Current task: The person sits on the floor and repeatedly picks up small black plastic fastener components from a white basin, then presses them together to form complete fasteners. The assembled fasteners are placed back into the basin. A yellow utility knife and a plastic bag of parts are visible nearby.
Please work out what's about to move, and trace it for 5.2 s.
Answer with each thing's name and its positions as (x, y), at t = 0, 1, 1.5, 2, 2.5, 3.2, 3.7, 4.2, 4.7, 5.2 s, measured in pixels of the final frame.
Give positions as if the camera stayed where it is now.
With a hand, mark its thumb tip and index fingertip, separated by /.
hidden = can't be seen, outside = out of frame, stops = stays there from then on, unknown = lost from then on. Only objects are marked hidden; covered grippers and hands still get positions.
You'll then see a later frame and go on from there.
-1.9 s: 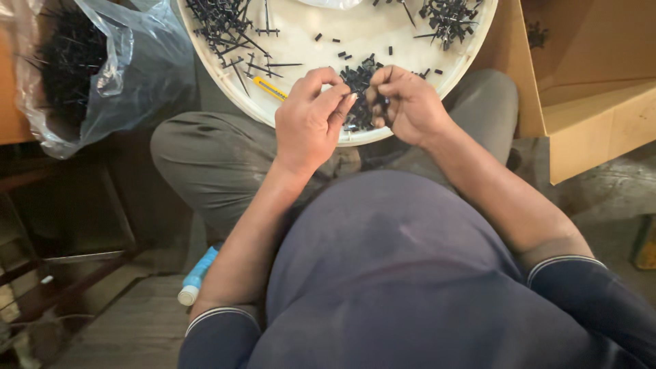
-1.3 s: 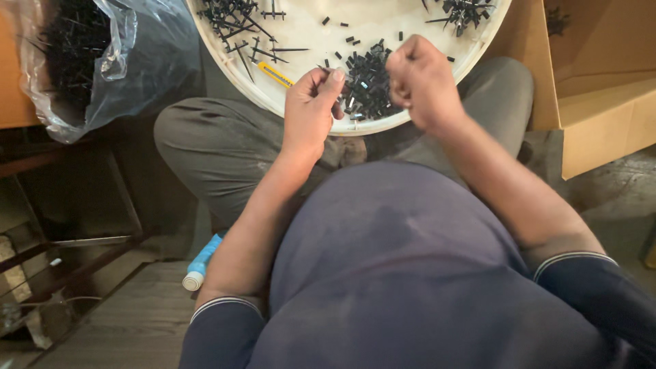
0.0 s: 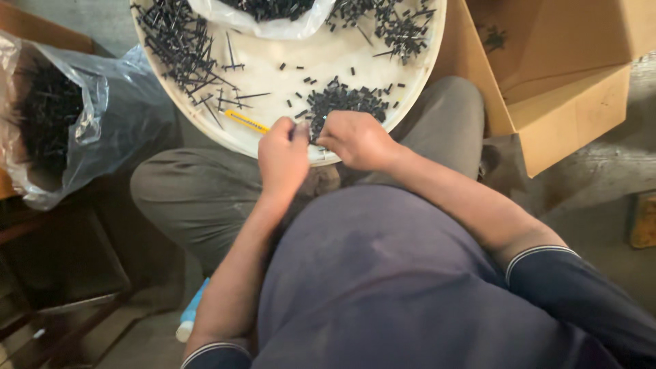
bunch of black plastic stems: (304, 123) (288, 137) (284, 140) (288, 128) (294, 113) hidden hidden (291, 113) (293, 119) (286, 128)
left hand: (303, 124)/(297, 135) (278, 123)/(286, 117) (305, 130)/(303, 124) (334, 107)/(329, 101) (309, 107)/(314, 113) (312, 114)/(308, 115) (327, 120)/(321, 115) (305, 103)/(299, 123) (310, 105)/(301, 126) (324, 113)/(315, 114)
right hand: (320, 140)/(329, 138) (373, 65)/(376, 55) (363, 74)/(371, 60) (337, 97)/(337, 77) (340, 118)/(336, 107) (340, 107)/(337, 94) (337, 82)/(338, 98) (327, 121)/(336, 116) (335, 105)/(333, 106) (345, 106)/(341, 112)

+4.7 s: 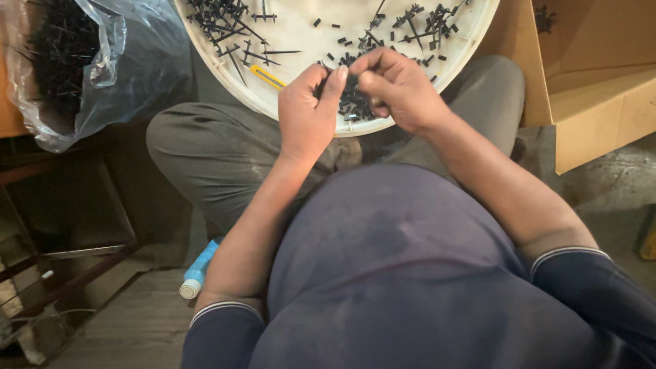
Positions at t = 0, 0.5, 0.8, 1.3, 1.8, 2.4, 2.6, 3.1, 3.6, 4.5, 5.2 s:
bunch of black plastic stems: (322, 84) (312, 93) (307, 98) (300, 105) (324, 109) (321, 86) (329, 90) (332, 90) (336, 89) (331, 93) hidden
left hand: (343, 70)/(329, 93) (358, 81)/(349, 81) (345, 93)/(336, 99) (293, 75)/(295, 82) (324, 85)/(331, 85) (346, 75)/(338, 80) (349, 85)/(340, 86) (363, 90)/(351, 87) (352, 79)/(342, 81) (353, 92)/(351, 91) (360, 90)/(352, 89)
right hand: (367, 74)/(365, 76) (378, 78)/(372, 83) (350, 106)/(357, 109) (411, 55)/(410, 46) (373, 65)/(381, 57) (378, 78)/(379, 75) (376, 77)/(372, 63) (379, 58)/(378, 68) (361, 83)/(364, 95) (371, 64)/(352, 83) (365, 76)/(368, 87)

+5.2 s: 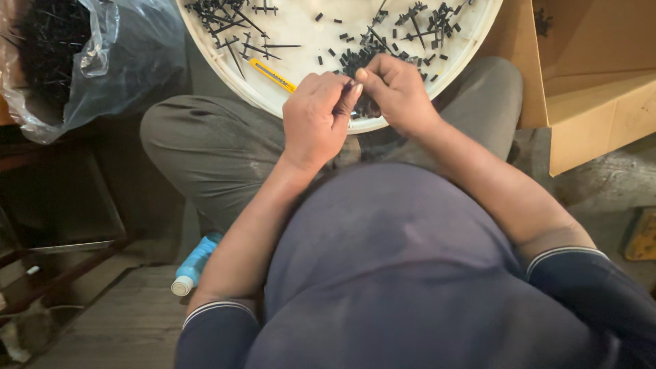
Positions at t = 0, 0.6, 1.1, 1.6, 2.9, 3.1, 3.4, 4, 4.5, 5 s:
bunch of black plastic stems: hidden hidden (300, 108) (300, 105) hidden hidden hidden (312, 88) stops
left hand: (357, 87)/(348, 86) (342, 99)/(334, 102) (293, 84)/(287, 86) (297, 75)/(299, 76) (354, 92)/(348, 87) (348, 84)/(340, 80) (338, 76)/(332, 82) (330, 72)/(322, 89) (338, 76)/(334, 85) (360, 90)/(352, 88)
right hand: (361, 71)/(364, 82) (348, 106)/(354, 110) (383, 61)/(385, 53) (367, 51)/(365, 43) (376, 57)/(373, 70) (371, 75)/(365, 81) (352, 91)/(360, 84) (373, 78)/(369, 71) (352, 95)/(353, 84) (365, 64)/(367, 73)

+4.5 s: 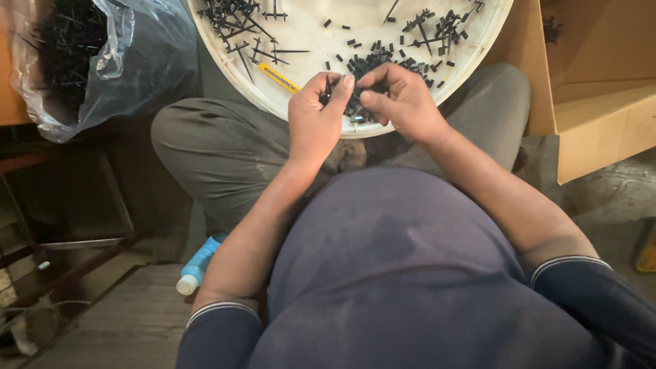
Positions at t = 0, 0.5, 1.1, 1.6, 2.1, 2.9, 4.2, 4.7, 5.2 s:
bunch of black plastic stems: (326, 93) (326, 90) (326, 87) (277, 81) hidden hidden hidden hidden hidden
small bunch of black plastic stems: hidden hidden hidden hidden hidden hidden (322, 95) (344, 93) hidden
left hand: (350, 78)/(346, 87) (372, 92)/(363, 90) (334, 85)/(330, 96) (267, 56)/(265, 54) outside (389, 97)/(377, 68) (353, 84)/(340, 60) (359, 88)/(357, 84) (374, 102)/(369, 95)
right hand: (363, 98)/(364, 87) (376, 68)/(378, 76) (354, 108)/(362, 104) (412, 50)/(407, 55) (397, 88)/(398, 75) (403, 66)/(404, 54) (380, 99)/(382, 84) (380, 98)/(381, 75) (391, 64)/(389, 76)

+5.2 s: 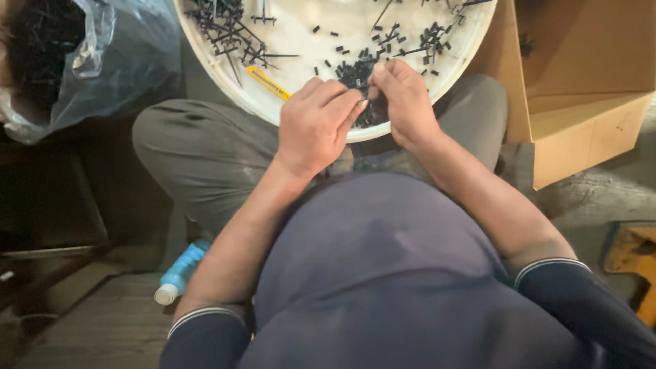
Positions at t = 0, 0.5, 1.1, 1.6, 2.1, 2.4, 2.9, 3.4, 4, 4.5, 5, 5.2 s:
small bunch of black plastic stems: hidden hidden (329, 87) (309, 96) (294, 103) (288, 100) (319, 95) (327, 80) hidden hidden (321, 81) (296, 73)
left hand: (364, 103)/(359, 96) (349, 90)/(343, 89) (347, 81)/(333, 88) (351, 86)/(337, 90) (290, 75)/(294, 90) (287, 80)/(285, 89) (336, 88)/(331, 74) (344, 74)/(338, 78) (353, 80)/(345, 85) (367, 83)/(357, 79) (339, 66)/(329, 85) (319, 53)/(309, 84)
right hand: (378, 66)/(376, 79) (357, 99)/(364, 98) (360, 98)/(357, 87) (372, 85)/(365, 92) (355, 102)/(364, 102) (416, 29)/(416, 29) (385, 20)/(398, 25) (374, 58)/(371, 54) (372, 74)/(364, 75) (382, 60)/(378, 69) (351, 90)/(364, 88) (366, 72)/(375, 70)

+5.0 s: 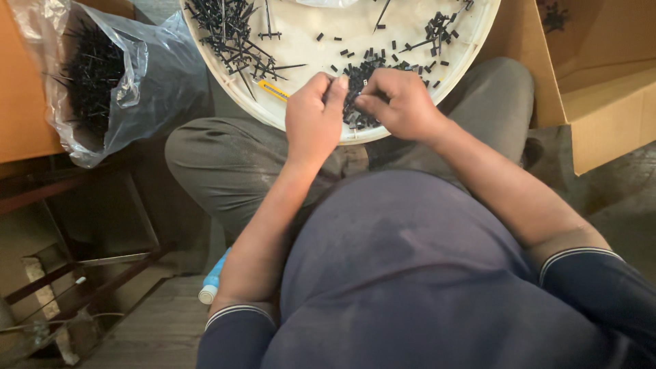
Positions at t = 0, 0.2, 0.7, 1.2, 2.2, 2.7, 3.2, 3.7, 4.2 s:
black plastic stem with caps: (424, 43) (424, 43) (424, 43) (424, 43) (424, 43) (418, 45) (412, 46) (399, 54) (396, 70)
small bunch of black plastic stems: (328, 94) (306, 90) (330, 99) (326, 101) (320, 104) (336, 92) (347, 79) (357, 65) (361, 91)
left hand: (343, 79)/(336, 97) (324, 69)/(319, 98) (353, 82)/(344, 97) (350, 96)/(338, 101) (326, 91)/(328, 83) (353, 86)/(357, 84) (340, 89)/(342, 86) (377, 55)/(370, 43) (370, 60)/(372, 78)
right hand: (360, 99)/(372, 95) (372, 80)/(380, 77) (364, 87)/(368, 96) (352, 100)/(355, 113) (453, 19)/(464, 15) (411, 37)/(426, 38) (421, 28)/(431, 44) (420, 44)/(429, 58) (410, 57)/(417, 64)

